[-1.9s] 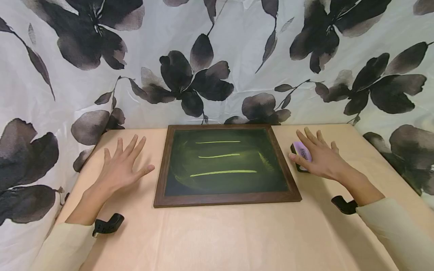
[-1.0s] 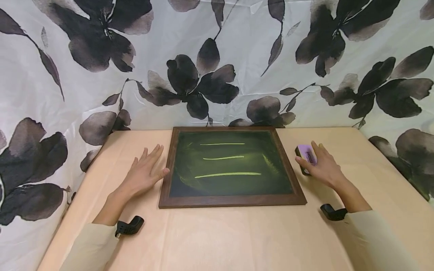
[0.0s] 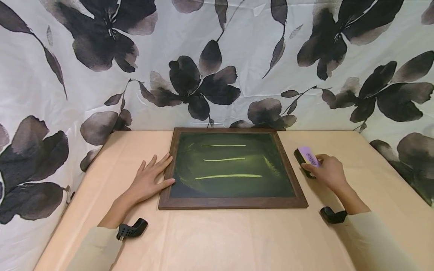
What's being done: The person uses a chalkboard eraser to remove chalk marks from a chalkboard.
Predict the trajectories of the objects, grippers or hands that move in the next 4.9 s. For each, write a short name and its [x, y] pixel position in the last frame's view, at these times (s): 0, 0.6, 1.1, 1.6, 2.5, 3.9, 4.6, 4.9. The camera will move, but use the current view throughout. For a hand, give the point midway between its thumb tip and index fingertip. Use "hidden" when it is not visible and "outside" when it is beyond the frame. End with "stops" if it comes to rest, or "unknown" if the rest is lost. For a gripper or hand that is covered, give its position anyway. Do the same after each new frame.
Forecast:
purple chalkboard eraser: [308, 160] [284, 144] [262, 143] [258, 143] [228, 140] [213, 140] [263, 139] [261, 139]
right hand: [315, 159] [289, 146] [269, 146] [263, 144] [234, 145] [219, 143] [269, 141] [266, 141]

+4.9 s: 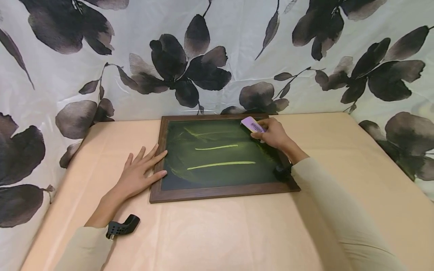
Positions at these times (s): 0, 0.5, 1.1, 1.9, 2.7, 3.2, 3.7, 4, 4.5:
purple chalkboard eraser: [254, 127] [230, 126] [206, 127] [196, 132] [254, 139] [245, 139] [211, 140] [202, 140] [191, 143]
right hand: [259, 129] [236, 128] [211, 128] [204, 133] [261, 138] [250, 142] [217, 145] [206, 146] [197, 148]

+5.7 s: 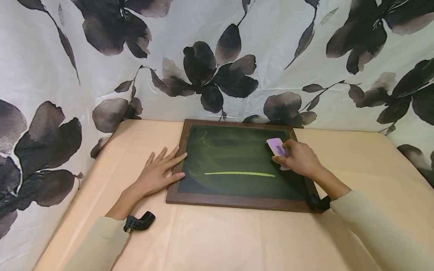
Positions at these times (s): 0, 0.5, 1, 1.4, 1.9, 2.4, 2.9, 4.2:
purple chalkboard eraser: [279, 151] [272, 150] [242, 142] [219, 142] [209, 149] [233, 147] [277, 161] [280, 167]
right hand: [285, 153] [276, 150] [246, 142] [223, 143] [215, 152] [238, 149] [282, 160] [286, 165]

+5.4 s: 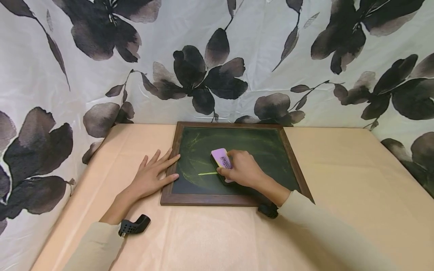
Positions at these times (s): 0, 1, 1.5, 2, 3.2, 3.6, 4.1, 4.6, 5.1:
purple chalkboard eraser: [223, 163] [194, 165] [195, 165] [212, 164] [284, 164] [285, 163] [285, 165] [280, 165] [254, 162]
right hand: [227, 163] [198, 167] [201, 169] [216, 166] [288, 164] [290, 163] [289, 163] [283, 164] [256, 161]

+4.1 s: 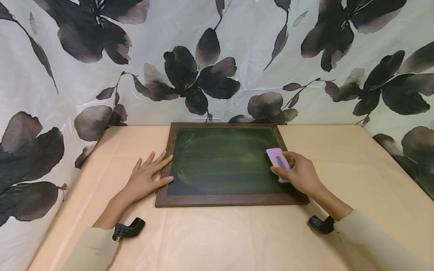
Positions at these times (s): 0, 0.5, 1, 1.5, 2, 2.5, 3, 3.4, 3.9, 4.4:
purple chalkboard eraser: [279, 163] [274, 163] [248, 161] [215, 163] [193, 173] [187, 183] [193, 182] [242, 160] [297, 149] [308, 156]
right hand: [283, 161] [277, 162] [251, 160] [216, 162] [196, 173] [190, 184] [197, 182] [245, 161] [301, 147] [313, 153]

